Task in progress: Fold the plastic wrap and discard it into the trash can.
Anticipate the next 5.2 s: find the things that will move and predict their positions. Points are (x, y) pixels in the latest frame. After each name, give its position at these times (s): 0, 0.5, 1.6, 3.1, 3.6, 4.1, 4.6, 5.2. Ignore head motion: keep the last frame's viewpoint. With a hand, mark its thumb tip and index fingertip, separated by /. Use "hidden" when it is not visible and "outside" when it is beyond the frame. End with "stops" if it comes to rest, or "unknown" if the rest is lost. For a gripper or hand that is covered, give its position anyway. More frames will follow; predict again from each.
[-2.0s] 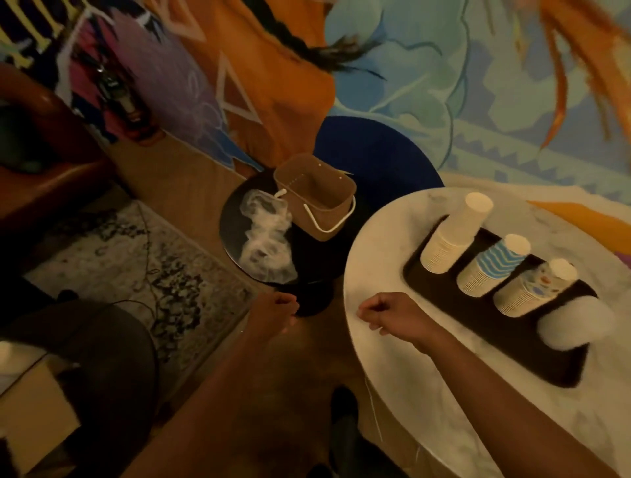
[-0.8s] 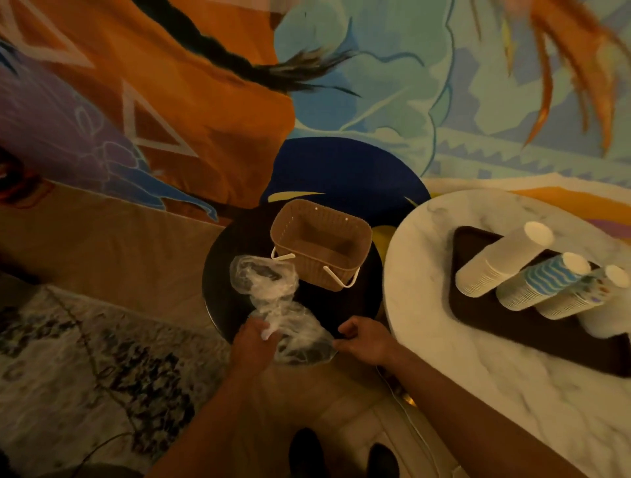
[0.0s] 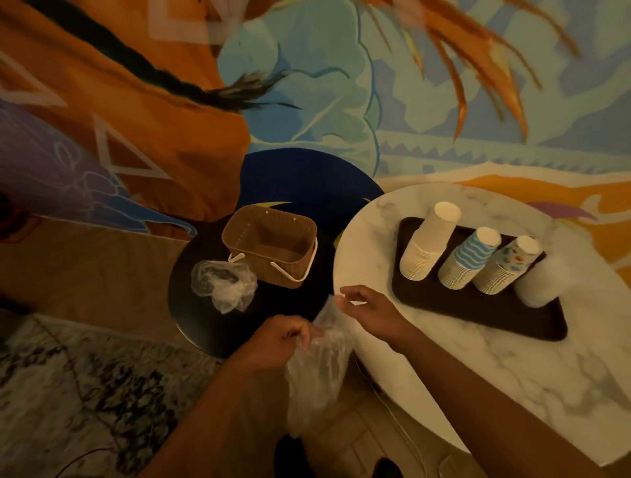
clear plastic wrap: (318, 367) (442, 383) (449, 332) (473, 360) (496, 368) (506, 373) (497, 377) (512, 386)
left hand: (308, 342)/(309, 349) (405, 335)/(402, 345) (413, 343)/(413, 351) (400, 341)/(395, 358) (493, 402)/(477, 339) (498, 414)/(455, 329) (492, 422)/(445, 332) (523, 433)/(490, 339)
right hand: (336, 296)/(339, 290) (468, 333)/(457, 332) (480, 353)/(468, 355) (527, 393)/(531, 405) (522, 377)/(525, 385) (552, 391)/(570, 393) (522, 427)/(515, 340) (534, 436)/(525, 342)

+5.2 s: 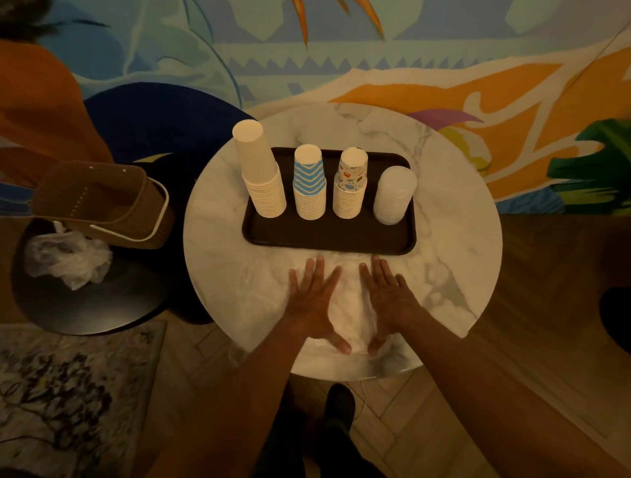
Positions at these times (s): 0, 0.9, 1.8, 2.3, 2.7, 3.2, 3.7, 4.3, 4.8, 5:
clear plastic wrap: (335, 307) (317, 312) (310, 293) (310, 289) (309, 284) (324, 288) (311, 286) (276, 283) (295, 290) (295, 288)
left hand: (351, 348)/(334, 264) (274, 354)/(279, 320) (253, 271)/(253, 288) (247, 268)/(239, 285) (264, 264)/(249, 260) (329, 298)/(308, 272) (337, 317)/(315, 281) (279, 287)/(283, 293) (280, 281)/(278, 296) (269, 302)/(260, 282)
right hand: (366, 348)/(366, 260) (380, 391)/(367, 339) (368, 292)/(370, 302) (362, 272)/(377, 284) (359, 273)/(387, 265) (369, 282)/(375, 280) (325, 269)/(327, 271) (288, 303)/(298, 267) (316, 301)/(324, 304) (316, 302)/(323, 303)

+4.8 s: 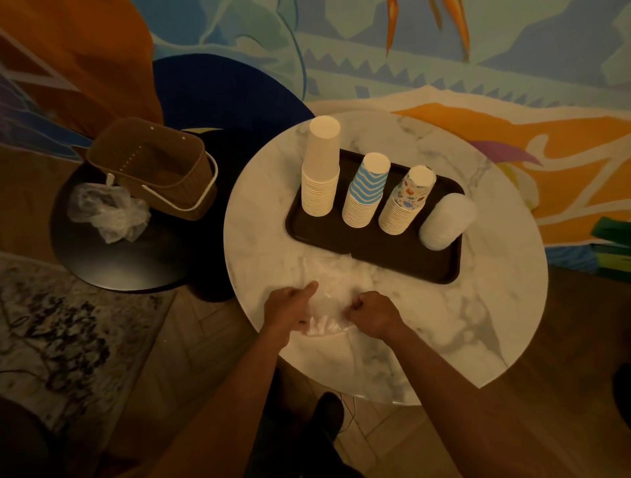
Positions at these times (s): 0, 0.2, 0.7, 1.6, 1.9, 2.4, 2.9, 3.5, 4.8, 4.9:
clear plastic wrap: (328, 296) (329, 293) (329, 304) (328, 293) (328, 293) (331, 296) (362, 305) (543, 371) (468, 353) (465, 356)
left hand: (317, 284)/(310, 298) (302, 302)/(297, 279) (308, 340)/(322, 310) (310, 286)/(298, 305) (318, 294)/(296, 272) (321, 304)/(316, 295) (365, 309)/(368, 304) (517, 345)/(520, 336) (456, 348)/(446, 341) (455, 352)/(443, 348)
right hand: (346, 311)/(355, 316) (346, 311)/(353, 315) (344, 309)/(354, 314) (336, 298)/(360, 317) (334, 302)/(352, 298) (332, 316)/(348, 297) (354, 327)/(362, 301) (562, 370)/(556, 354) (501, 378)/(499, 375) (495, 376)/(493, 374)

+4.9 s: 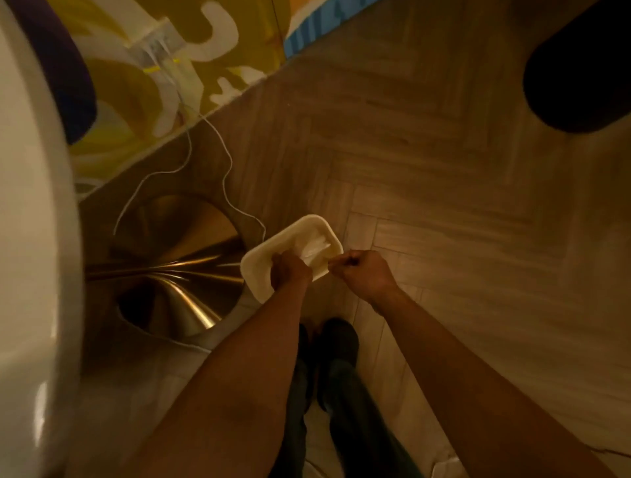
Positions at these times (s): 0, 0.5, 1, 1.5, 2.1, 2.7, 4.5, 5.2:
left hand: (296, 253)/(287, 255) (297, 280)/(294, 271) (275, 348)/(297, 339) unknown
right hand: (333, 266)/(331, 263) (342, 272)/(342, 272) (199, 261)/(180, 263) unknown

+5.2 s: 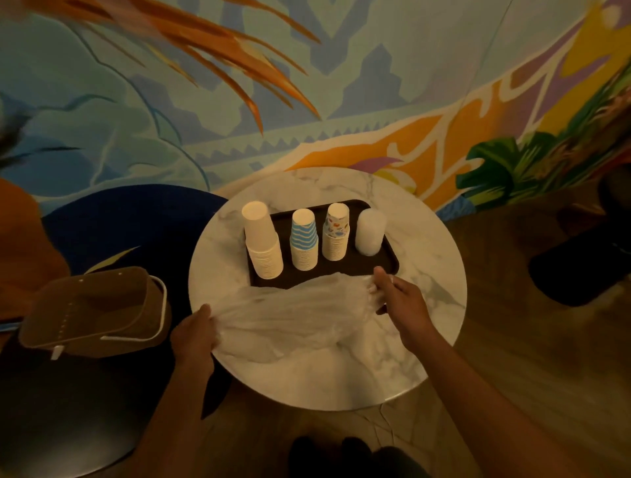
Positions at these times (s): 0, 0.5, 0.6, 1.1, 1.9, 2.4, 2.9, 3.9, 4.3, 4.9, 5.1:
clear plastic wrap: (296, 315) (337, 301) (340, 303) (346, 312) (349, 341) (348, 352) (357, 380) (344, 352) (331, 352) (338, 350) (341, 353)
left hand: (209, 304)/(212, 312) (356, 299)/(324, 249) (327, 273)/(324, 273) (332, 256)/(332, 258) (342, 333)/(342, 340) (342, 383)/(319, 363) (341, 296)/(331, 297) (278, 308)/(277, 321) (298, 379)/(267, 367) (328, 414)/(306, 373) (307, 403)/(299, 397)
right hand: (379, 266)/(368, 286) (373, 243)/(380, 271) (379, 244)/(381, 265) (391, 289)/(376, 267) (393, 291)/(386, 302) (383, 349)/(390, 336) (395, 348)/(377, 333) (400, 288)/(405, 283) (362, 378)/(350, 341) (356, 422)/(338, 369) (352, 419)/(341, 372)

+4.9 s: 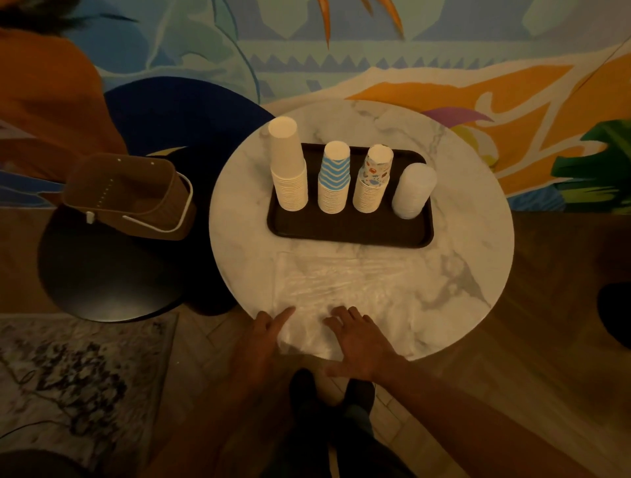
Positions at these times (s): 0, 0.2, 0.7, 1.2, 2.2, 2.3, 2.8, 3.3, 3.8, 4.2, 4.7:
clear plastic wrap: (337, 301) (338, 304) (332, 290) (339, 295) (333, 287) (333, 283) (341, 278) (352, 285) (358, 280) (363, 272) (368, 281)
left hand: (299, 353)/(292, 310) (284, 336)/(279, 328) (275, 295)/(277, 300) (273, 282)/(270, 294) (269, 286)/(260, 287) (272, 278)/(256, 280) (285, 279)/(272, 283) (320, 308)/(316, 301) (337, 314)/(338, 272) (347, 281)/(326, 299) (356, 275)/(331, 303)
right hand: (323, 371)/(325, 318) (321, 366)/(327, 321) (345, 324)/(350, 320) (380, 337)/(377, 307) (392, 275)/(406, 278) (391, 272)/(414, 267) (319, 317)/(331, 285) (339, 328)/(341, 287) (355, 305)/(355, 299) (363, 292)/(365, 306) (377, 290)/(376, 305)

